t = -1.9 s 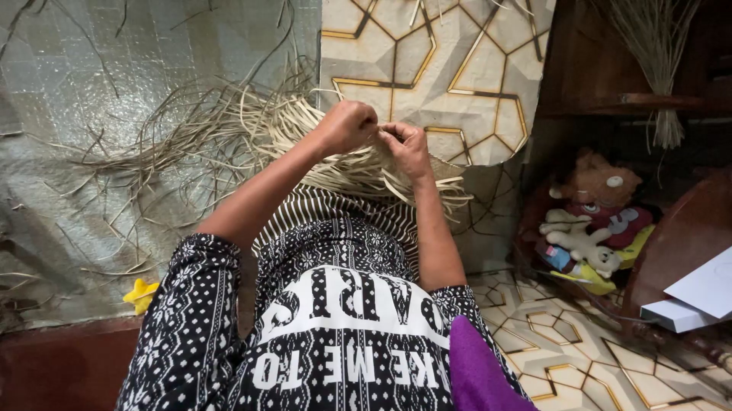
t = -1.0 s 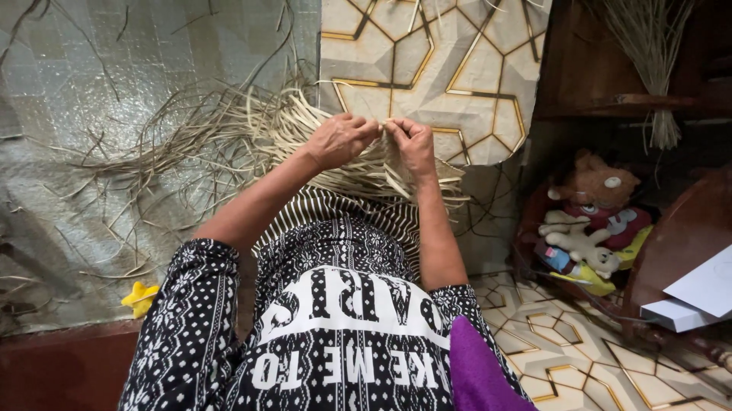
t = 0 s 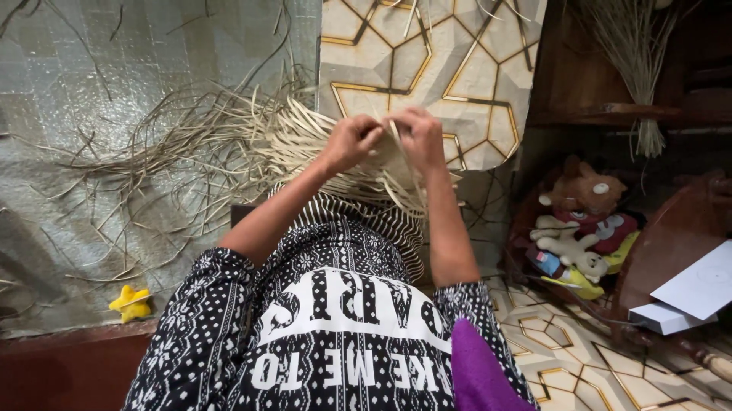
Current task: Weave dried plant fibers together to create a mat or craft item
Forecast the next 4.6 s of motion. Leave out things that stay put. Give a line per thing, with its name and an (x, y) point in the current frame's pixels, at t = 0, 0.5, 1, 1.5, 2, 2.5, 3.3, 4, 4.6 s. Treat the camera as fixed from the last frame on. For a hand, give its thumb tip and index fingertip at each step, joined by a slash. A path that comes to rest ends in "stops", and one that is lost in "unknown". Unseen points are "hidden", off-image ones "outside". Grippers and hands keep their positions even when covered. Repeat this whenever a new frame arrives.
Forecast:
left hand: (382, 133)/(383, 131) (375, 140)/(375, 140) (376, 138)/(380, 135) (378, 138)/(384, 133) (377, 137)/(382, 134) (368, 130)/(376, 127) (377, 127)/(373, 126) (377, 129)/(379, 122) (382, 104)/(382, 108)
right hand: (395, 121)/(383, 119) (414, 11)/(419, 17) (370, 109)/(378, 104) (376, 105)/(380, 107) (377, 141)/(382, 133) (382, 139)/(382, 132) (413, 123)/(400, 113) (375, 130)/(375, 118) (384, 117)/(388, 119)

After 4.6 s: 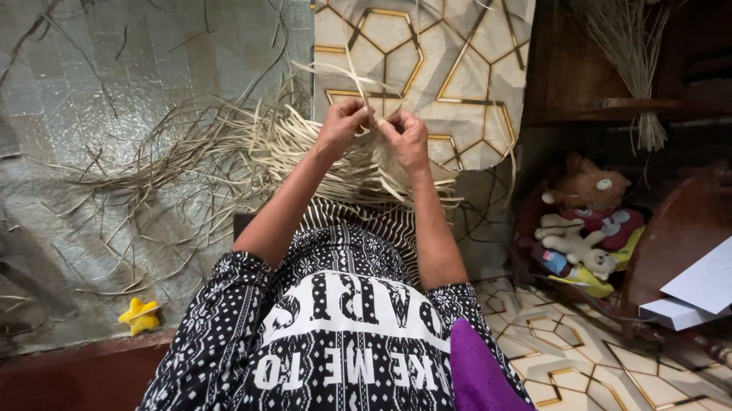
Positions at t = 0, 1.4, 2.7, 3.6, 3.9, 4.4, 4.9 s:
left hand: (374, 110)/(374, 113) (372, 115)/(372, 117) (358, 113)/(356, 111) (371, 119)/(368, 119) (370, 113)/(364, 117) (367, 103)/(360, 112) (363, 103)/(366, 106)
right hand: (376, 122)/(381, 124) (377, 120)/(382, 119) (363, 124)/(368, 120) (371, 120)/(374, 117) (367, 123)/(371, 124) (355, 128)/(360, 129) (362, 121)/(365, 118)

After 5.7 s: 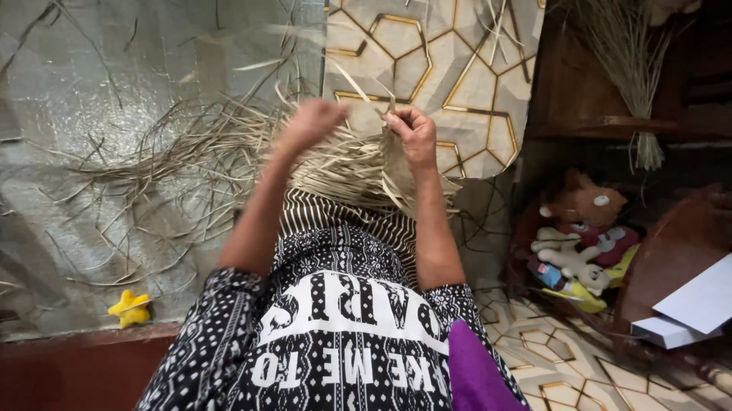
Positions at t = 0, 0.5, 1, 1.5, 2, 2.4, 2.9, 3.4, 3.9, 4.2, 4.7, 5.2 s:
left hand: (344, 115)/(344, 115) (374, 113)/(371, 121) (384, 127)/(384, 125) (387, 123)/(387, 119) (385, 118)/(385, 120) (381, 102)/(378, 112) (379, 98)/(377, 111) (358, 138)/(352, 136) (368, 146)/(364, 145) (365, 143)/(362, 139) (372, 142)/(363, 149) (372, 154)/(366, 151)
right hand: (385, 116)/(387, 113) (383, 115)/(388, 113) (379, 114)/(383, 112) (392, 112)/(395, 110) (384, 114)/(388, 111) (452, 117)/(451, 117) (417, 147)/(420, 124) (370, 129)/(372, 125) (374, 127)/(376, 126) (377, 125)/(379, 124) stops

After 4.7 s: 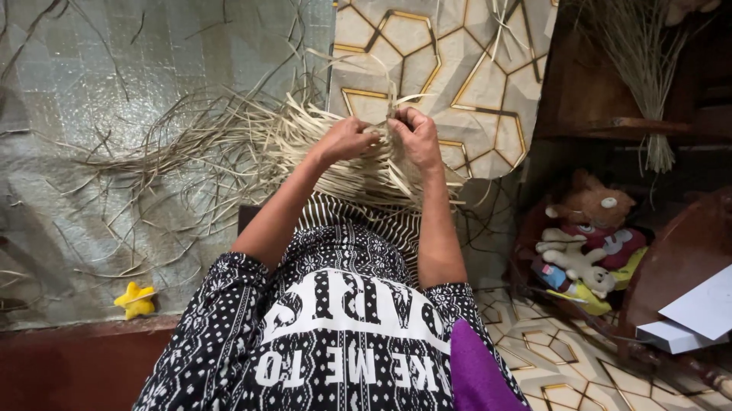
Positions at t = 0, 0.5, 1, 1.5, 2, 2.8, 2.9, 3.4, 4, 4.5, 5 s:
left hand: (380, 139)/(371, 147) (380, 152)/(373, 148) (379, 140)/(376, 133) (380, 149)/(371, 143) (372, 155)/(362, 151) (373, 157)/(371, 153) (372, 158)/(370, 154) (373, 146)/(360, 145) (389, 127)/(380, 137) (385, 132)/(387, 136) (387, 134)/(391, 135)
right hand: (387, 119)/(390, 121) (387, 118)/(390, 120) (388, 117)/(391, 118) (387, 116)/(391, 115) (386, 119)/(390, 118) (383, 118)/(389, 119) (379, 119)/(387, 121) (378, 150)/(390, 114) (394, 122)/(395, 126) (403, 124)/(402, 132) (395, 123)/(398, 121)

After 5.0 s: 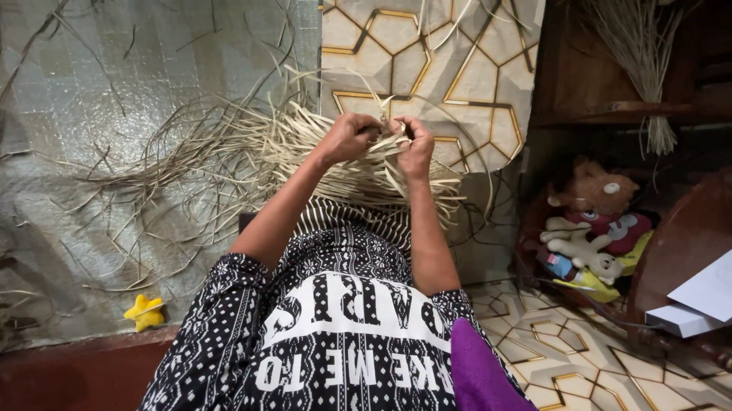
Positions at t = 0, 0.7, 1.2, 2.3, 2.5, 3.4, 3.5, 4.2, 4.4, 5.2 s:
partly woven straw piece with loose fiber ends: (382, 160) (389, 161) (400, 157) (406, 126) (425, 111) (473, 135) (465, 119) (427, 110) (432, 107) (456, 127)
left hand: (379, 132)/(384, 133) (379, 123)/(378, 126) (395, 116)/(388, 120) (402, 70)/(392, 71) (411, 104)/(406, 121) unknown
right hand: (386, 121)/(390, 119) (559, 161)/(557, 169) (457, 151)/(487, 130) (424, 171)/(438, 121) (453, 150)/(461, 116) (469, 192)/(479, 177) (456, 172)/(477, 158) (423, 153)/(445, 135) (417, 151)/(454, 125) (462, 137)/(464, 132)

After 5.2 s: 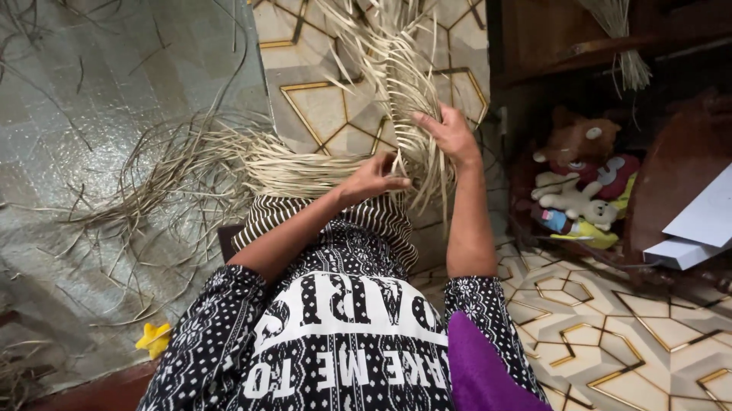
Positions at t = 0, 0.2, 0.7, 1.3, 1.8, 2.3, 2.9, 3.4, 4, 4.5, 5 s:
partly woven straw piece with loose fiber ends: (405, 105) (413, 110) (409, 105) (392, 112) (389, 112) (372, 117) (378, 121) (387, 114) (385, 113) (382, 108) (386, 104)
left hand: (412, 190)/(406, 166) (423, 193)/(427, 179) (429, 188)/(427, 180) (406, 203)/(402, 201) (407, 193)/(401, 191) (394, 177)/(392, 184) (386, 187)/(387, 187) (385, 210)/(382, 200) (404, 115)/(411, 84) (389, 127)/(385, 73) (378, 114)/(391, 63)
right hand: (413, 115)/(415, 109) (418, 114)/(420, 120) (405, 109)/(431, 82) (383, 154)/(418, 97) (404, 162)/(421, 123) (397, 171)/(395, 131) (410, 171)/(411, 141) (369, 183)/(387, 144) (349, 194)/(352, 171) (348, 198)/(350, 176) (359, 191)/(360, 179)

